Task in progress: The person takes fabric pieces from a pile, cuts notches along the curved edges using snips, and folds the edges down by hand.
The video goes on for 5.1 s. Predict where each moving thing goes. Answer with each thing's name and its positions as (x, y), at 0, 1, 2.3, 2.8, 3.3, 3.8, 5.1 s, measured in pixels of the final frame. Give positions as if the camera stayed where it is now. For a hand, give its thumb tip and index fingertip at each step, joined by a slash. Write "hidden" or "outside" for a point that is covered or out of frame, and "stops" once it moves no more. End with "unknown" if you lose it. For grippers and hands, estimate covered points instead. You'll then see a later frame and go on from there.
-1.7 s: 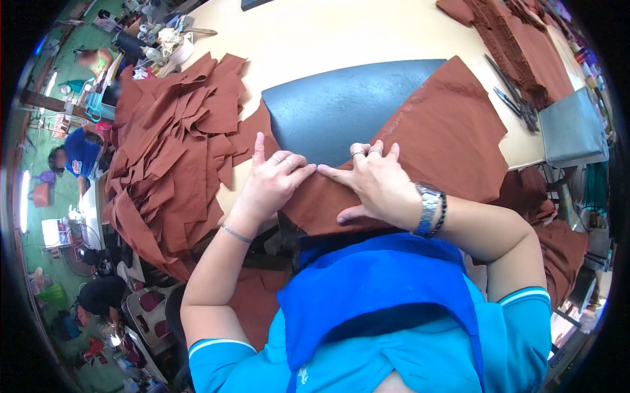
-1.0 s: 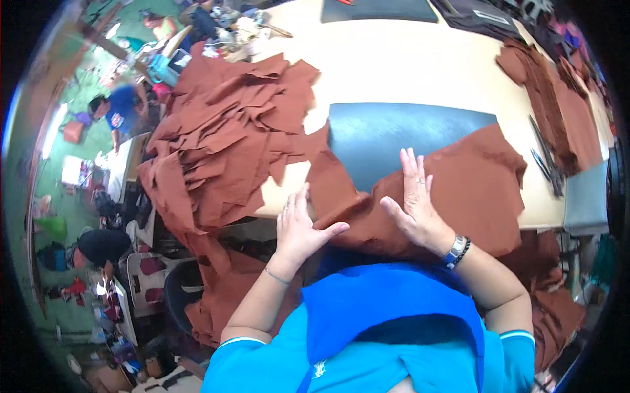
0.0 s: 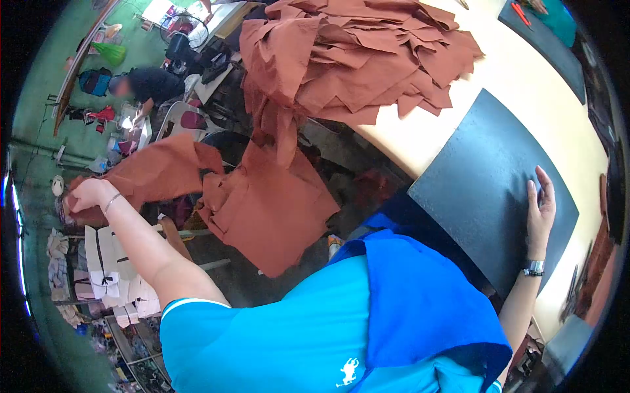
rust-brown fabric piece: (153, 172) (516, 256) hidden hidden hidden hidden hidden
rust-brown fabric piece: hidden hidden (557, 89) (557, 89) (557, 89) (576, 159) (559, 162)
rust-brown fabric piece: hidden hidden (547, 172) (543, 192) (532, 211) (477, 62) hidden
left hand: (70, 186)/(69, 184) outside (524, 208)/(542, 183) (496, 128)/(505, 111) (523, 206)/(531, 180) (431, 2)/(423, 1) (517, 155)/(523, 122)

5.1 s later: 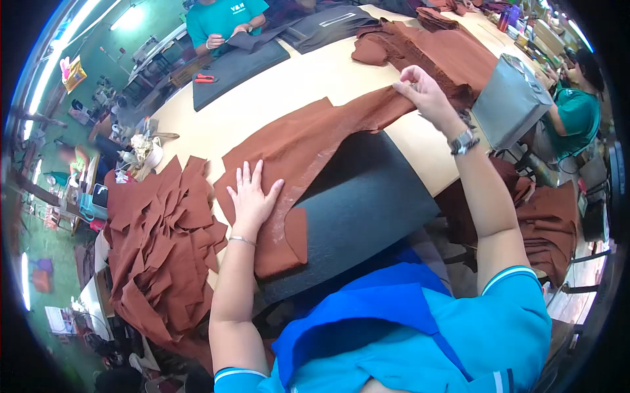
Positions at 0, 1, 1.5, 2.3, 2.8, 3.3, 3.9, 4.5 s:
rust-brown fabric piece: (290, 147) (268, 150) (260, 158) (277, 148) (278, 149) (280, 151) (281, 151) (290, 155)
small black thread snips: hidden hidden (311, 236) (314, 209) (306, 208) (306, 209) (309, 209) (319, 187)
left hand: (281, 184)/(259, 162) (246, 242)/(221, 240) (247, 244)/(247, 248) (260, 218)/(269, 209) (277, 220)/(277, 211) (277, 222)/(276, 212) (278, 221)/(276, 212) (276, 246)/(253, 229)
right hand: (394, 82)/(399, 81) (326, 219)/(324, 191) (296, 246)/(303, 241) (315, 211)/(311, 222) (299, 198)/(295, 217) (298, 200)/(297, 219) (302, 201)/(302, 218) (308, 205)/(314, 187)

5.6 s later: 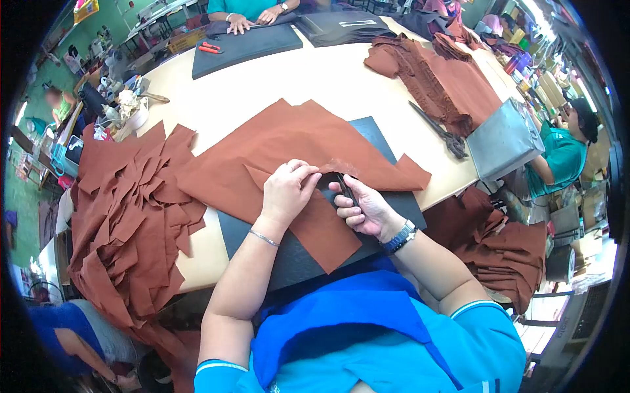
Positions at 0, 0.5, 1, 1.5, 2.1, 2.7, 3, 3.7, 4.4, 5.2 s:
rust-brown fabric piece: (290, 142) (287, 142) (286, 142) (284, 142) (283, 142) (284, 153) (279, 139) (295, 243) (306, 231) (313, 235)
small black thread snips: (345, 188) (344, 186) (343, 183) (343, 183) (342, 188) (418, 132) (426, 140) stops
left hand: (317, 175)/(314, 171) (316, 175)/(314, 172) (317, 175)/(314, 171) (316, 174)/(314, 171) (315, 174)/(313, 171) (312, 238)/(299, 248) (302, 188)/(304, 155) (289, 233)/(249, 199) (353, 201)/(350, 192) (321, 192)/(333, 193)
right hand: (347, 175)/(333, 187) (345, 173)/(332, 186) (346, 169)/(334, 182) (343, 170)/(333, 182) (343, 174)/(331, 187) (412, 131)/(415, 128) (371, 151)/(373, 142) (420, 164)/(411, 156) (372, 189)/(364, 184) (366, 205)/(358, 193)

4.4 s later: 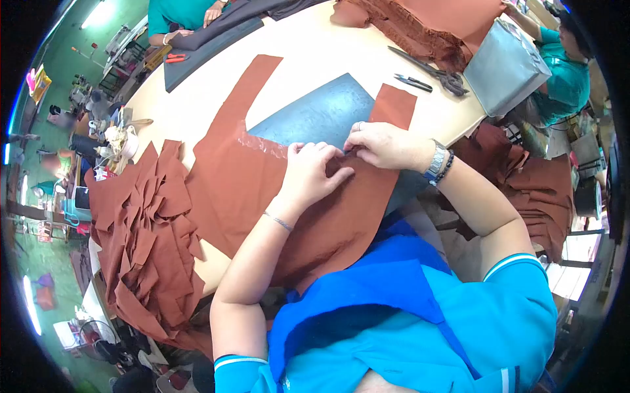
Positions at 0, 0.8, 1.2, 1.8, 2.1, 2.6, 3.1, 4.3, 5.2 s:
rust-brown fabric piece: (300, 211) (310, 214) (307, 213) (306, 214) (305, 213) (371, 168) (378, 173) (380, 152) (379, 156)
left hand: (344, 169)/(339, 160) (308, 167)/(321, 165) (287, 162)/(298, 159) (287, 159)/(296, 154) (257, 170)/(253, 156) (344, 222)/(330, 175) (318, 176)/(315, 166) (310, 207)/(309, 198) (295, 219)/(294, 217)
right hand: (360, 151)/(351, 148) (357, 170)/(346, 159) (349, 177)/(334, 163) (342, 171)/(326, 161) (371, 184)/(371, 173) (340, 110)/(330, 97) (345, 133)/(330, 124) (343, 213)/(316, 177) (331, 229)/(311, 198)

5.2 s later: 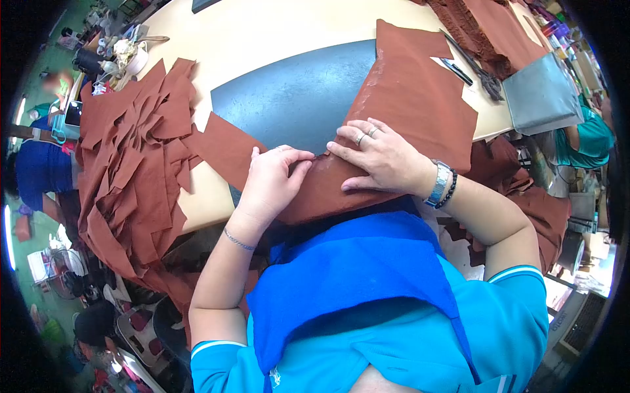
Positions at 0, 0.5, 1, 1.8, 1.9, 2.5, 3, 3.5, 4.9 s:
rust-brown fabric piece: (404, 128) (405, 124) (403, 133) (346, 148) (312, 172) (163, 369) (221, 332) (221, 332) hidden
left hand: (309, 165)/(307, 162) (291, 169)/(298, 167) (275, 170)/(282, 167) (240, 197)/(225, 194) (208, 195)/(207, 186) outside (153, 331)/(150, 334) (71, 252)/(70, 252) (259, 112)/(232, 89)
right hand: (346, 186)/(333, 146) (342, 195)/(323, 153) (328, 208)/(309, 159) (284, 193)/(281, 134) (282, 182)/(271, 123) (333, 104)/(322, 87) (333, 108)/(323, 90) (328, 110)/(323, 93) (333, 128)/(329, 100)

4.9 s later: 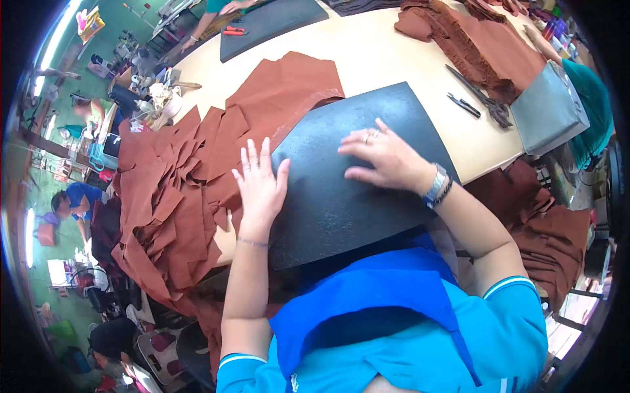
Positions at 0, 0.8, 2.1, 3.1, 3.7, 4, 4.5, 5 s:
rust-brown fabric piece: (276, 98) (303, 131) (334, 101) (330, 98) (329, 99) (329, 98) (328, 108) (282, 117)
small black thread snips: (464, 105) (464, 105) hidden (345, 156) (341, 158) (341, 160) (319, 164) (382, 134)
left hand: (287, 163)/(263, 142) (257, 187)/(244, 181) (302, 177)/(299, 160) (302, 177)/(294, 157) (302, 176)/(295, 157) (302, 176)/(295, 156) (263, 212)/(209, 187) (324, 138)/(321, 134)
right hand: (351, 177)/(347, 152) (339, 83)/(343, 69) (369, 139)/(360, 152) (338, 144)/(333, 163) (336, 146)/(332, 166) (333, 148)/(331, 166) (319, 176)/(320, 157) (374, 119)/(363, 134)

